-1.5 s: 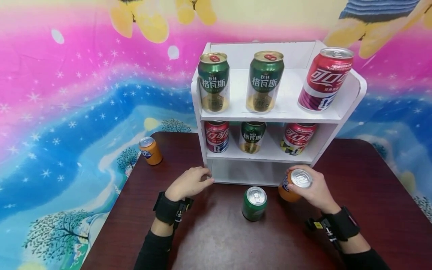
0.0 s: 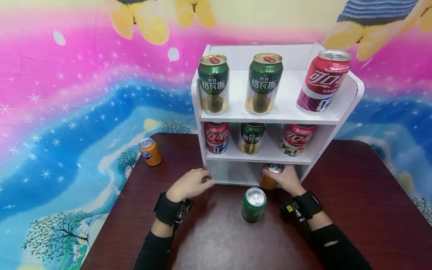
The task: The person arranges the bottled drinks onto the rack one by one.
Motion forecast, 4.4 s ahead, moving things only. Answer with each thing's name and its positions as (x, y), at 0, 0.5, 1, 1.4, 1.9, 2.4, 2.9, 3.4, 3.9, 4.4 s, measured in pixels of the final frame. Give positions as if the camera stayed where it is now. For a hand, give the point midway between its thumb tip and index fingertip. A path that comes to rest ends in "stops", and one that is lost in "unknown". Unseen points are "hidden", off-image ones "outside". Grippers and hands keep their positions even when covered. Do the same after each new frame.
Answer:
orange Fanta can: (271, 176) (265, 175) (257, 172) hidden hidden hidden (238, 169) (234, 170) (232, 171) (230, 171)
right hand: (272, 160) (267, 158) (261, 160) unknown

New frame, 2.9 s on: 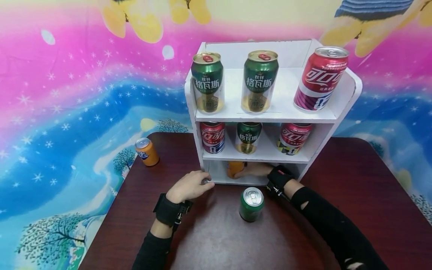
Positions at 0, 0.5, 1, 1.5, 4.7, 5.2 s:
right hand: (236, 162) (230, 164) (236, 162) (233, 164) (229, 156) (232, 151)

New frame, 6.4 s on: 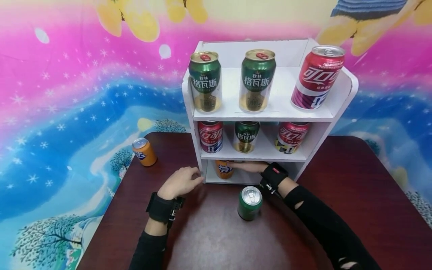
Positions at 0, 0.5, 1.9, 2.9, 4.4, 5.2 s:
orange Fanta can: (224, 169) (222, 169) (217, 169) stops
right hand: (228, 155) (225, 156) (226, 161) (228, 158) (251, 198) (246, 198)

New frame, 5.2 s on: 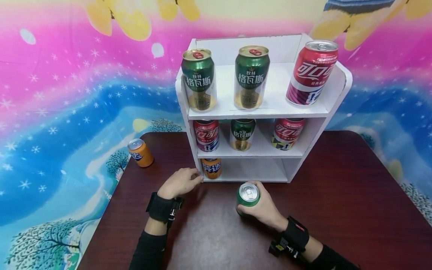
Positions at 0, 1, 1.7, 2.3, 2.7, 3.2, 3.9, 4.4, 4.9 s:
green soda can with silver top: (248, 199) (247, 181) (246, 172) (245, 170) (244, 169) (243, 169) (241, 168) stops
right hand: (244, 196) (246, 178) (245, 167) (244, 164) (243, 164) (240, 164) (239, 162) (238, 166) (237, 165)

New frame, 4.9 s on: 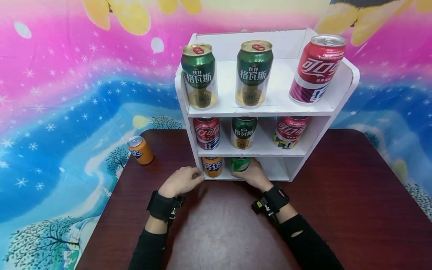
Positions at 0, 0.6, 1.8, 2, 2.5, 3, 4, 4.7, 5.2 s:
left hand: (205, 179) (205, 179) (206, 181) (206, 181) (205, 180) (205, 180) (201, 178) (174, 148) (144, 144)
right hand: (238, 164) (240, 158) (237, 163) (237, 162) (237, 162) (236, 160) (239, 159) (261, 180) (272, 191)

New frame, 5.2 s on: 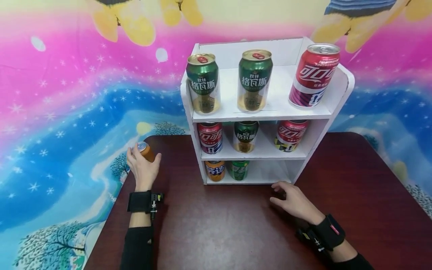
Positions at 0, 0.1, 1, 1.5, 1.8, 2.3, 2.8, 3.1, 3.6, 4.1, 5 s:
orange Fanta can: (144, 154) (144, 154) (144, 154) (144, 154) (144, 156) (154, 164) (167, 167) (171, 170) (183, 176) (208, 184) (257, 191)
left hand: (149, 148) (145, 148) (143, 145) (143, 147) (144, 148) (154, 155) (172, 160) (178, 165) (192, 173) (218, 181) (266, 189)

